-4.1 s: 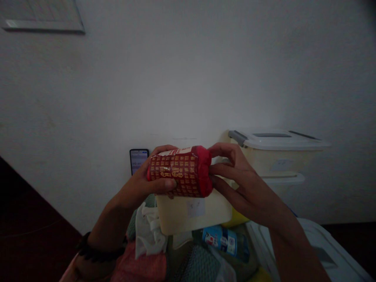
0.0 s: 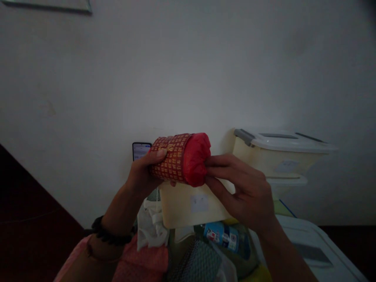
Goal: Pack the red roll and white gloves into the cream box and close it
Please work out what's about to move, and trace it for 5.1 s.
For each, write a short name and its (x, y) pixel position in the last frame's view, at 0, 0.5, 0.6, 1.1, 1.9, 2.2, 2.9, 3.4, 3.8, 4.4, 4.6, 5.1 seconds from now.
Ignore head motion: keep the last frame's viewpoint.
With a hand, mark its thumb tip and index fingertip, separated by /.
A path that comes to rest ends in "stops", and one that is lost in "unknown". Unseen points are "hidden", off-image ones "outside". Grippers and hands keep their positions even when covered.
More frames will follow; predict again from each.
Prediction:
left hand: (168, 152)/(180, 140) (169, 152)/(179, 149) (170, 153)/(180, 147) (172, 153)/(181, 149) (175, 151)/(173, 133) (176, 151)/(173, 135) (176, 156)/(175, 140) (173, 161)/(167, 136) (174, 167)/(167, 136) (176, 167)/(167, 136) (174, 167)/(165, 136) (175, 169)/(171, 139)
right hand: (207, 178)/(201, 175) (196, 190)/(199, 173) (196, 191)/(200, 173) (207, 171)/(206, 168) (195, 178)/(201, 168) (197, 176)/(211, 145) (209, 172)/(202, 167) (206, 172)/(195, 167) (205, 174)/(195, 177) (205, 170)/(208, 155) (204, 170)/(202, 160) (205, 181)/(198, 174)

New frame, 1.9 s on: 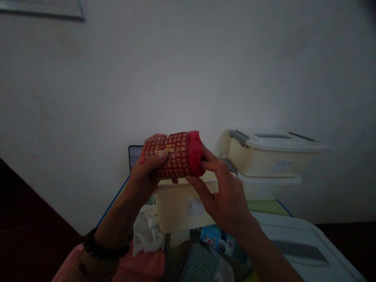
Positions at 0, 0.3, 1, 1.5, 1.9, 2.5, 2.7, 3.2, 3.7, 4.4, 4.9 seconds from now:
red roll with patterned label: (173, 155) (173, 155) (174, 163) (168, 162) (170, 166) (171, 164) (170, 164) (173, 168) (173, 175) (178, 160) (184, 160)
left hand: (167, 155)/(167, 137) (169, 154)/(166, 139) (169, 159)/(169, 143) (166, 165)/(160, 139) (167, 170)/(161, 140) (169, 171)/(160, 140) (167, 170)/(159, 139) (168, 172)/(164, 142) (160, 168)/(170, 143) (180, 166)/(167, 142) (177, 159)/(171, 140)
right hand: (189, 181)/(194, 170) (190, 179)/(203, 147) (202, 174)/(195, 170) (199, 175)/(188, 170) (198, 176)/(188, 180) (198, 172)/(201, 158) (198, 173)/(195, 162) (198, 184)/(191, 177) (199, 196)/(191, 195) (209, 171)/(201, 173) (214, 167)/(205, 171)

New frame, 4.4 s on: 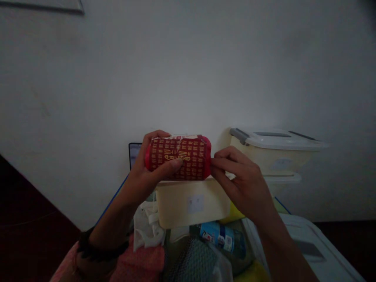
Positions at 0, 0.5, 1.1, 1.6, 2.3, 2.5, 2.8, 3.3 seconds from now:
red roll with patterned label: (179, 157) (183, 157) (208, 154) (209, 155) (220, 161) (227, 154) (201, 185) (188, 194)
open cream box: (193, 202) (193, 202) (193, 202) (193, 202) (205, 188) (208, 180) (209, 190) (205, 196)
left hand: (180, 163)/(168, 139) (177, 156)/(171, 138) (203, 169)/(190, 146) (169, 161)/(170, 161) (163, 161)/(165, 150) (163, 161)/(164, 147) (172, 173)/(172, 152) (176, 180)/(176, 168)
right hand: (209, 169)/(201, 170) (214, 164)/(206, 168) (226, 151)/(214, 144) (224, 145)/(217, 149) (239, 144)/(222, 143) (247, 141)/(232, 140) (198, 174)/(199, 169) (189, 197)/(193, 169)

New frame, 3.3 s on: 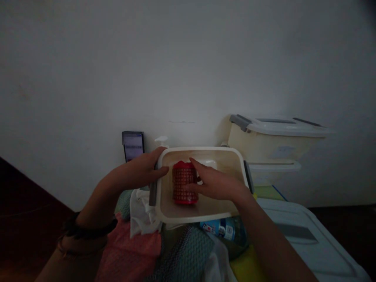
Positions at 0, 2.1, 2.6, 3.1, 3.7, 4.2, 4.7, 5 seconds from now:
left hand: (171, 169)/(172, 157) (169, 167)/(169, 159) (170, 167)/(168, 160) (171, 164)/(170, 156) (170, 154)/(169, 156) stops
right hand: (186, 185)/(190, 158) (177, 184)/(184, 188) (179, 185)/(184, 188) (178, 184)/(184, 191) (213, 190)/(206, 181) (210, 196)/(203, 188) (207, 219)/(198, 202) (211, 221)/(200, 202)

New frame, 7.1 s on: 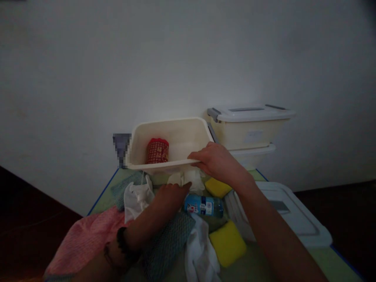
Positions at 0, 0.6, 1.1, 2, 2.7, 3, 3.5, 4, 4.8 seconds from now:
open cream box: (172, 146) (180, 145) (179, 146) (179, 161) (177, 168) (177, 168) (174, 169) stops
white latex glove: (187, 181) (195, 183) (174, 191) (117, 191) (95, 190) (101, 177) (103, 174) (145, 156) (143, 175)
white latex glove: hidden hidden (188, 185) (108, 221) (113, 226) (152, 229) stops
left hand: (183, 194)/(190, 188) (190, 188)/(188, 188) (159, 203)/(158, 204) (124, 163)/(128, 165) (120, 149)/(136, 151) (110, 132)/(125, 137) (140, 136)/(140, 143) (164, 151)/(163, 140) (160, 162)/(167, 156)
right hand: (193, 163)/(192, 164) (197, 161)/(195, 160) (195, 160)/(194, 160) (197, 171)/(196, 171) (185, 178)/(187, 174) (183, 184)/(183, 173) (174, 170)/(175, 156) (172, 153)/(174, 152) (161, 176)/(166, 175)

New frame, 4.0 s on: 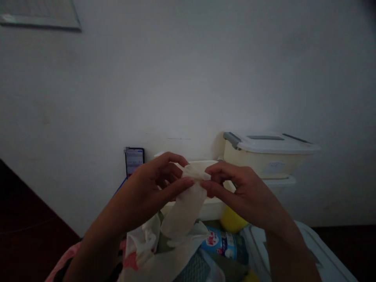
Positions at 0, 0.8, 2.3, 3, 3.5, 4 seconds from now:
white latex glove: (187, 201) (187, 222) (184, 202) (185, 207) (182, 209) (188, 215)
left hand: (192, 183)/(188, 168) (186, 195)/(194, 188) (171, 169)/(166, 171) (177, 176)/(175, 172) (175, 177)/(174, 174) (180, 184)/(181, 187)
right hand: (201, 185)/(200, 183) (189, 214)/(191, 211) (212, 175)/(218, 176) (207, 184)/(208, 178) (208, 189)/(217, 188) (206, 192)/(210, 190)

